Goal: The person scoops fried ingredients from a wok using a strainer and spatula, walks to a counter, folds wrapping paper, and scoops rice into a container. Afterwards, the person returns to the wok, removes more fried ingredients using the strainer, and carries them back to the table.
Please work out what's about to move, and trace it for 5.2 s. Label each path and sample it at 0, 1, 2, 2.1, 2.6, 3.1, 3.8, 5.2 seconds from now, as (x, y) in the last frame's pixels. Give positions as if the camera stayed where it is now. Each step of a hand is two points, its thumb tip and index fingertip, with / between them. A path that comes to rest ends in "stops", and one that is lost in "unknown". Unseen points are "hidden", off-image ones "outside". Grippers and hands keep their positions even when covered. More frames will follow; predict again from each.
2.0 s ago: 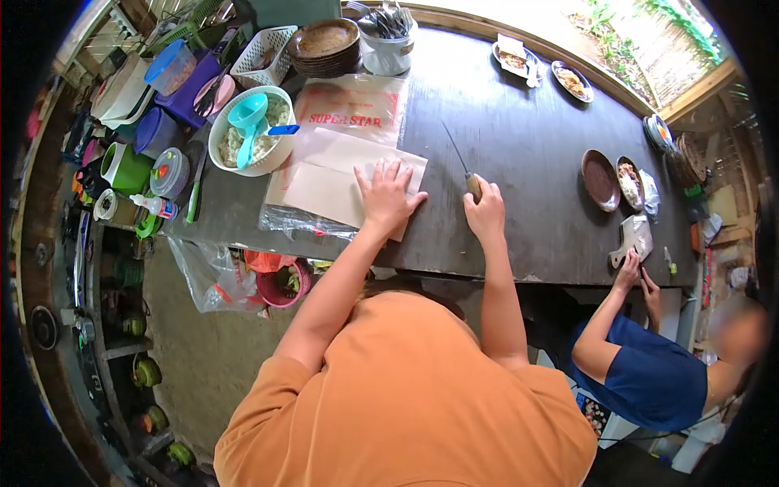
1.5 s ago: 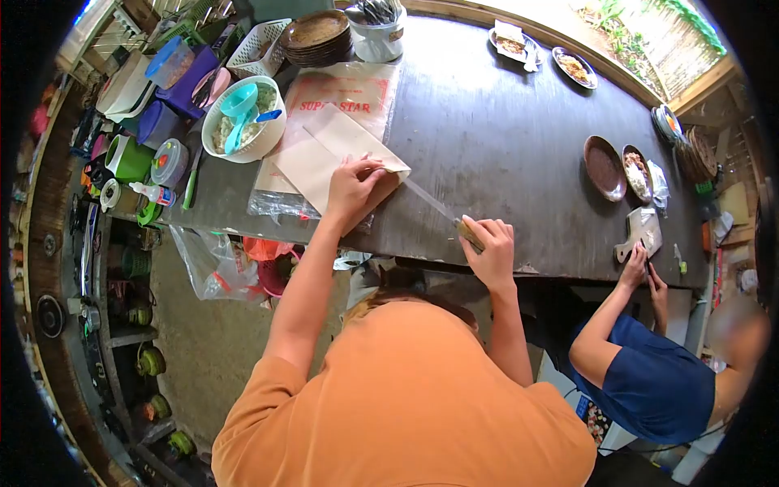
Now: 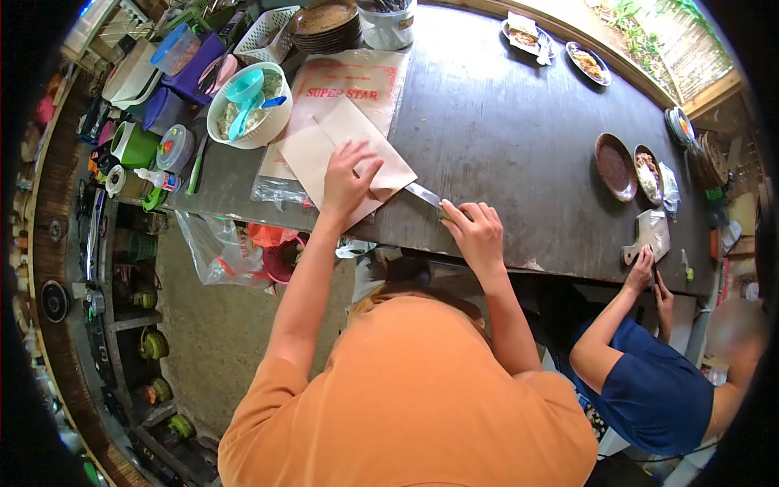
wooden-handled knife: (430, 197) (412, 166) (401, 142) (396, 139) (381, 123) (435, 82) (455, 94) (455, 94)
large brown wrapping paper sheet: (344, 163) (346, 162) (350, 168) (350, 166) (350, 160) (349, 154) (342, 130) (336, 126)
round brown plate: (324, 17) (324, 17) (324, 17) (324, 17) (324, 17) (324, 17) (324, 17) (307, 10)
left hand: (385, 169)/(377, 154) (404, 183)/(359, 132) (385, 159)/(340, 118) unknown
right hand: (448, 220)/(447, 203) (426, 180)/(420, 169) (420, 158)/(414, 144) (412, 156)/(406, 142) (396, 133)/(389, 120) (450, 97)/(452, 84) (371, 59)/(379, 50) (320, 23)/(347, 18)

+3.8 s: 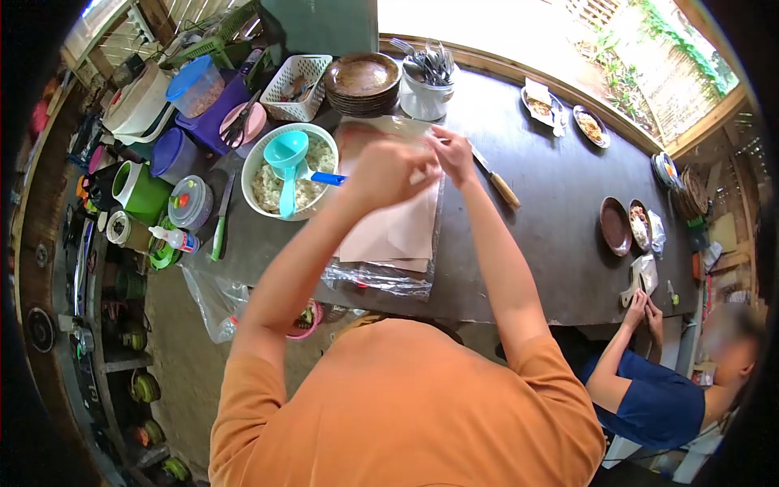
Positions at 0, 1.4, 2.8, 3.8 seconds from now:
narrow brown paper strip: (420, 201) (415, 210) (415, 210) (409, 220)
round brown plate: (362, 74) (353, 69) (497, 244) (494, 243)
left hand: (435, 178)/(429, 167) (335, 91)/(330, 75) (444, 253)/(422, 223) (403, 270)/(401, 250)
right hand: (427, 139)/(431, 129) (370, 88)/(395, 85) (528, 258)/(539, 241) (416, 266)/(418, 262)

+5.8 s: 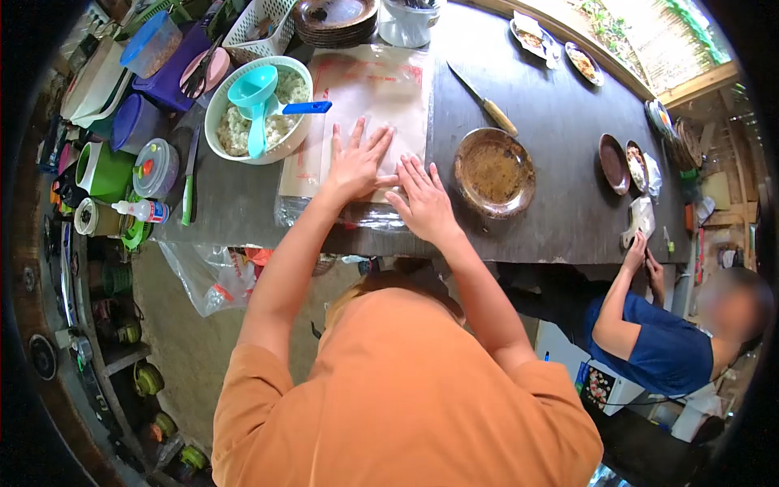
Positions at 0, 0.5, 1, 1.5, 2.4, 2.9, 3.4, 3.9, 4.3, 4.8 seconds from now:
narrow brown paper strip: (399, 159) (396, 161) (399, 165) (396, 163) (394, 161) (398, 138) (382, 172) stops
left hand: (396, 181)/(388, 131) (383, 189)/(393, 156) (381, 193)/(394, 156) (379, 189)/(373, 145) (389, 196)/(361, 159) (399, 195)/(362, 144) (376, 172)/(373, 161) (370, 164)/(371, 160) (368, 168)/(367, 163) (368, 167)/(364, 161)
right hand: (392, 193)/(402, 165) (396, 180)/(400, 163) (396, 226)/(409, 191) (408, 208)/(419, 191) (406, 182)/(418, 169) (421, 149)/(424, 148) (408, 173)/(404, 160) (399, 161)/(394, 158) stops

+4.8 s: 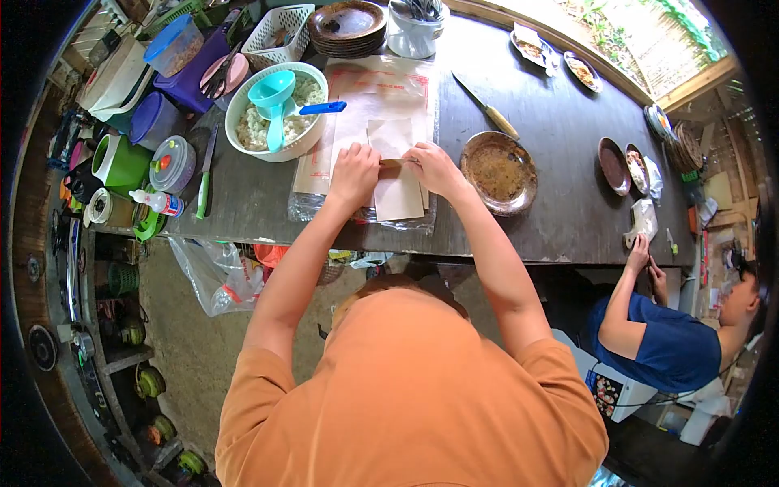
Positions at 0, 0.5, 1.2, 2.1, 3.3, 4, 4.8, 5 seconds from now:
narrow brown paper strip: (394, 168) (393, 166) (394, 167) (393, 172) (464, 165) (493, 170) (490, 159) (490, 159)
left hand: (378, 166)/(375, 161) (382, 168)/(370, 153) (376, 172)/(381, 161) (384, 190)/(383, 167) (462, 167)/(459, 161) (484, 170)/(480, 162) (335, 131)/(321, 128) (290, 121)/(261, 118)
right hand: (409, 164)/(407, 156) (403, 189)/(391, 170) (410, 166)/(395, 155) (414, 190)/(406, 167) (483, 171)/(483, 155) (508, 172)/(507, 168) (444, 143)/(441, 127) (349, 106)/(353, 87)

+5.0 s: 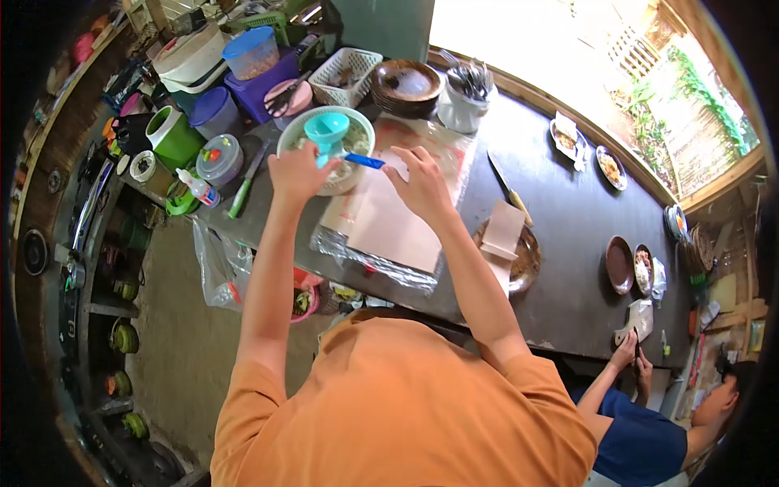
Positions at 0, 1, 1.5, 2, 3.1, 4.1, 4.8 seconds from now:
turquoise plastic scoop: (326, 131) (303, 116) (300, 114) (302, 117) (302, 115) (313, 123) (308, 119)
white rice paddle with blue handle: (348, 156) (332, 164) (317, 147) (326, 155) (337, 166) (328, 92) (345, 133)
left hand: (335, 164)/(312, 152) (273, 148)/(278, 143) (273, 147)/(279, 135) (271, 150)/(276, 134) (275, 149)/(276, 134) (279, 147)/(275, 140) (280, 147)/(272, 146)
right hand: (387, 168)/(395, 151) (355, 189)/(345, 170) (341, 160)/(320, 149) (353, 166)/(335, 155) (346, 164)/(348, 171) (355, 123)/(350, 98) (368, 149)/(357, 127)

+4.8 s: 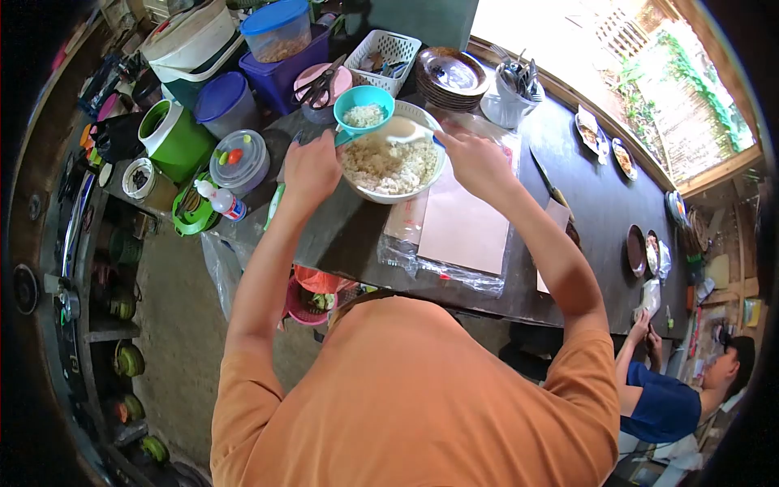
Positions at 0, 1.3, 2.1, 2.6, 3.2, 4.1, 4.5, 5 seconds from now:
turquoise plastic scoop: (363, 112) (343, 107) (375, 132) (372, 132) (369, 126) (345, 109) (367, 122) (367, 126)
white rice paddle with blue handle: (421, 133) (445, 134) (414, 125) (422, 111) (427, 126) (438, 142) (416, 98) (412, 104)
left hand: (341, 148)/(328, 146) (326, 139)/(309, 137) (349, 162)/(336, 154) (347, 161)/(335, 153) (348, 157)/(333, 152) (328, 141)/(313, 138) (345, 150)/(330, 142) (345, 155)/(329, 151)
right hand: (455, 155)/(440, 128) (481, 146)/(469, 142) (457, 152)/(439, 130) (473, 140)/(454, 115) (455, 152)/(450, 137) (471, 150)/(459, 147) (456, 129)/(446, 106) (461, 132)/(444, 107)

